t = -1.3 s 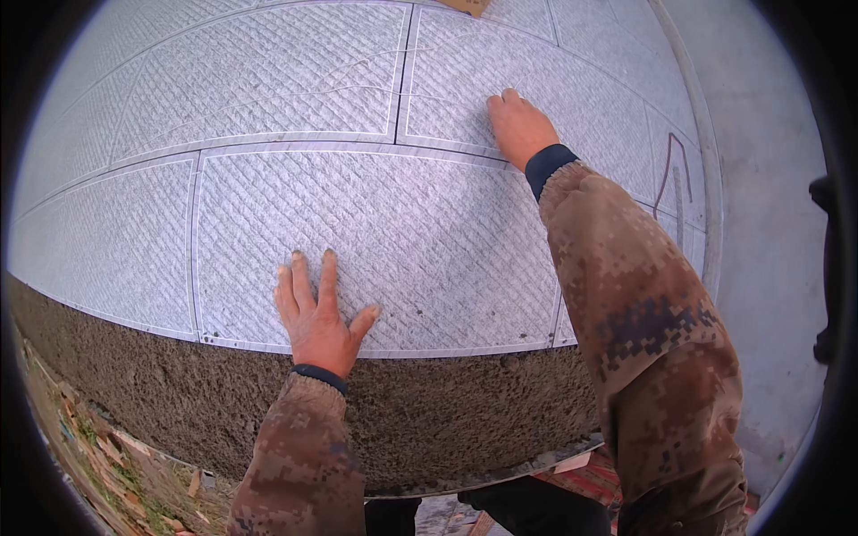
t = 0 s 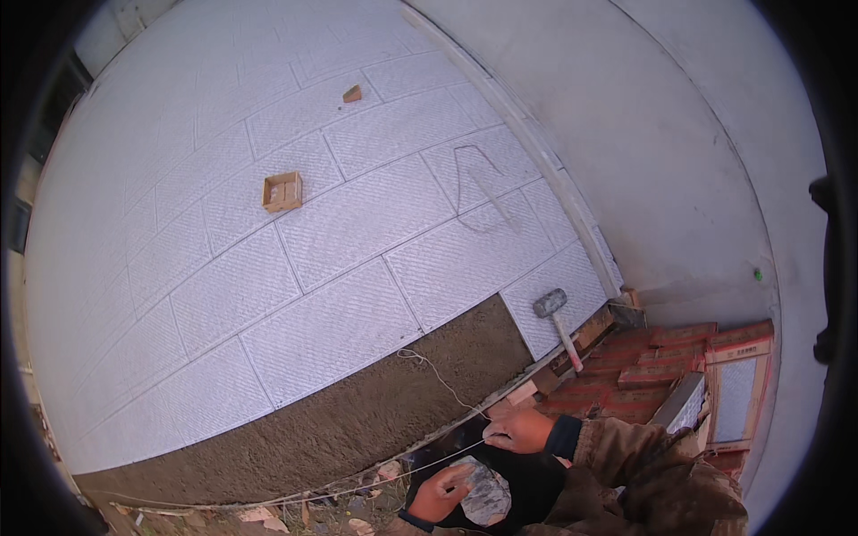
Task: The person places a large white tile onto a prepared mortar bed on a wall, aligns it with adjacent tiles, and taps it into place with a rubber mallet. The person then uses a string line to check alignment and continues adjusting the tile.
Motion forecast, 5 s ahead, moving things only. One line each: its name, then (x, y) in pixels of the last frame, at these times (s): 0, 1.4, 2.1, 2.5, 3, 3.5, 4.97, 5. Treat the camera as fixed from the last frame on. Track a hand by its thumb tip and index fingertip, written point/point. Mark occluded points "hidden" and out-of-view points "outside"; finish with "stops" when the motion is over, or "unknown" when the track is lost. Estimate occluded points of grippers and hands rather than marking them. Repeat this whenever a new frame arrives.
white string line: (449, 458) (627, 436) (643, 420) (630, 432) (608, 444) (607, 445) (591, 455) (591, 455)
left hand: (469, 485)/(463, 462) (518, 494)/(512, 489) (546, 481)/(543, 475) (523, 484)/(518, 480) (525, 480)/(517, 477) (510, 475)/(502, 472) (452, 480)/(448, 476) (452, 479)/(449, 475)
right hand: (490, 444)/(488, 438) (690, 399)/(688, 395) (694, 385)/(691, 379) (689, 392)/(689, 390) (669, 409)/(669, 407) (675, 415)/(673, 412) (677, 427)/(672, 427) (678, 428)/(673, 427)

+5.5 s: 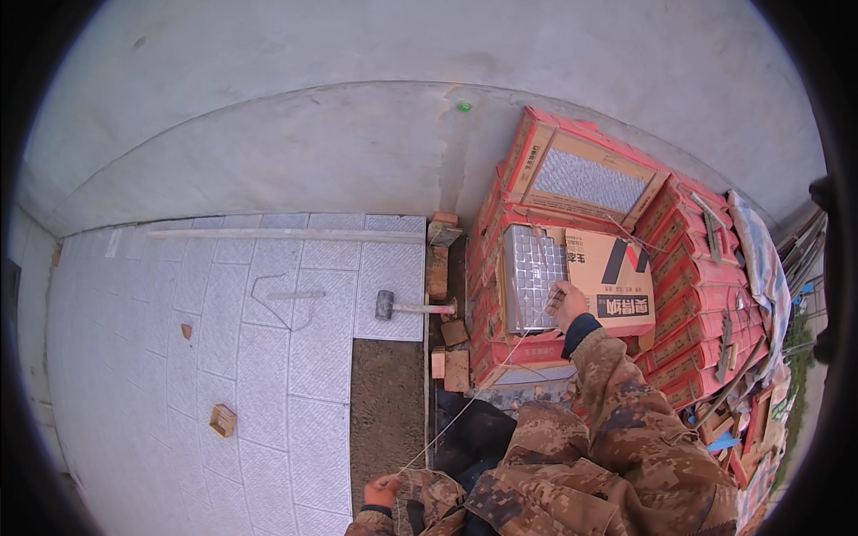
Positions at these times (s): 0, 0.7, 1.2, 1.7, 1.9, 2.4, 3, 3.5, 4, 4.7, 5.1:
white string line: (472, 399) (477, 401) (473, 395) (470, 393) (473, 393) (473, 394) (472, 399) (472, 390) (471, 362) (481, 391) (467, 371)
left hand: (398, 478)/(399, 478) (399, 482)/(401, 482) (405, 482)/(407, 483) (411, 476)/(413, 474) (409, 477)/(411, 475) (410, 476)/(412, 476) (410, 476)/(412, 476) (412, 461)/(412, 460) (413, 442)/(412, 442) (412, 451)/(409, 447) (404, 465)/(403, 463)
right hand: (558, 281)/(556, 287) (543, 299)/(548, 301) (536, 305)/(542, 307) (535, 306)/(543, 307) (536, 305)/(544, 306) (537, 306)/(545, 304) (537, 305)/(545, 306) (539, 313)/(547, 314) (537, 324)/(543, 327) (537, 307)/(542, 312) (525, 273)/(524, 280)

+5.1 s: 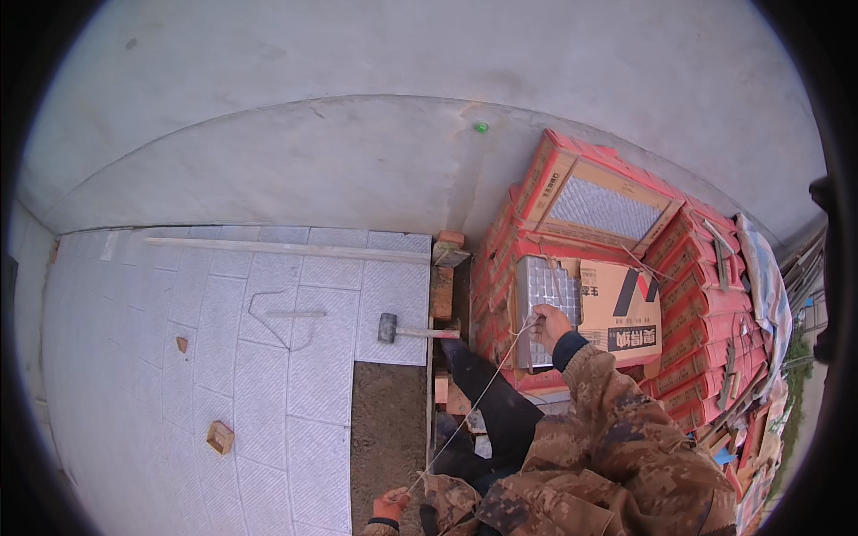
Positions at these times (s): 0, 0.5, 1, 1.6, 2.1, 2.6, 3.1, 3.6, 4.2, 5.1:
white string line: (475, 406) (457, 384) (436, 347) (436, 323) (428, 310) (428, 300) (438, 306) (436, 308) (435, 299) (411, 301)
rubber mallet: (408, 331) (408, 331) (408, 331) (408, 331) (406, 333) (394, 335) (322, 347) (340, 329) stops
left hand: (408, 494)/(406, 491) (393, 465)/(396, 467) (391, 429)/(392, 430) (366, 386)/(359, 384) (397, 349)/(376, 330) (379, 344)/(360, 333) (321, 367)/(316, 371) (338, 350)/(318, 336) (342, 340)/(328, 321) unknown
right hand: (538, 308)/(536, 315) (521, 276)/(526, 285) (480, 253)/(480, 260) (449, 242)/(445, 248) (439, 248)/(433, 251) (436, 253)/(432, 252) (446, 253)/(443, 253) (440, 260)/(438, 261) (437, 258)/(435, 262) (413, 254)/(413, 260)

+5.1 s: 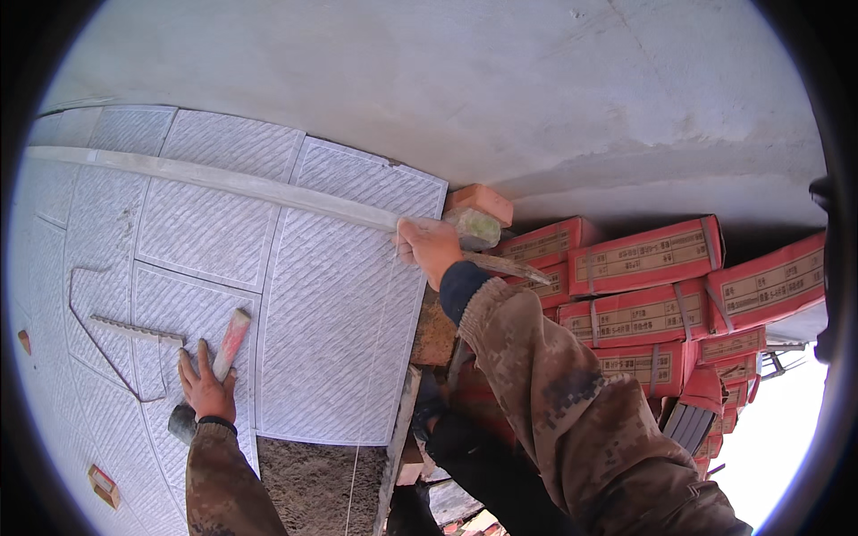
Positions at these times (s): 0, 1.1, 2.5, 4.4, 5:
white string line: (379, 335) (434, 291) (425, 286) (420, 300) (420, 300)
right hand: (401, 222)/(395, 230) (450, 189)/(456, 190) (448, 212)/(439, 202) (493, 228)/(491, 200) (507, 251)/(512, 217)

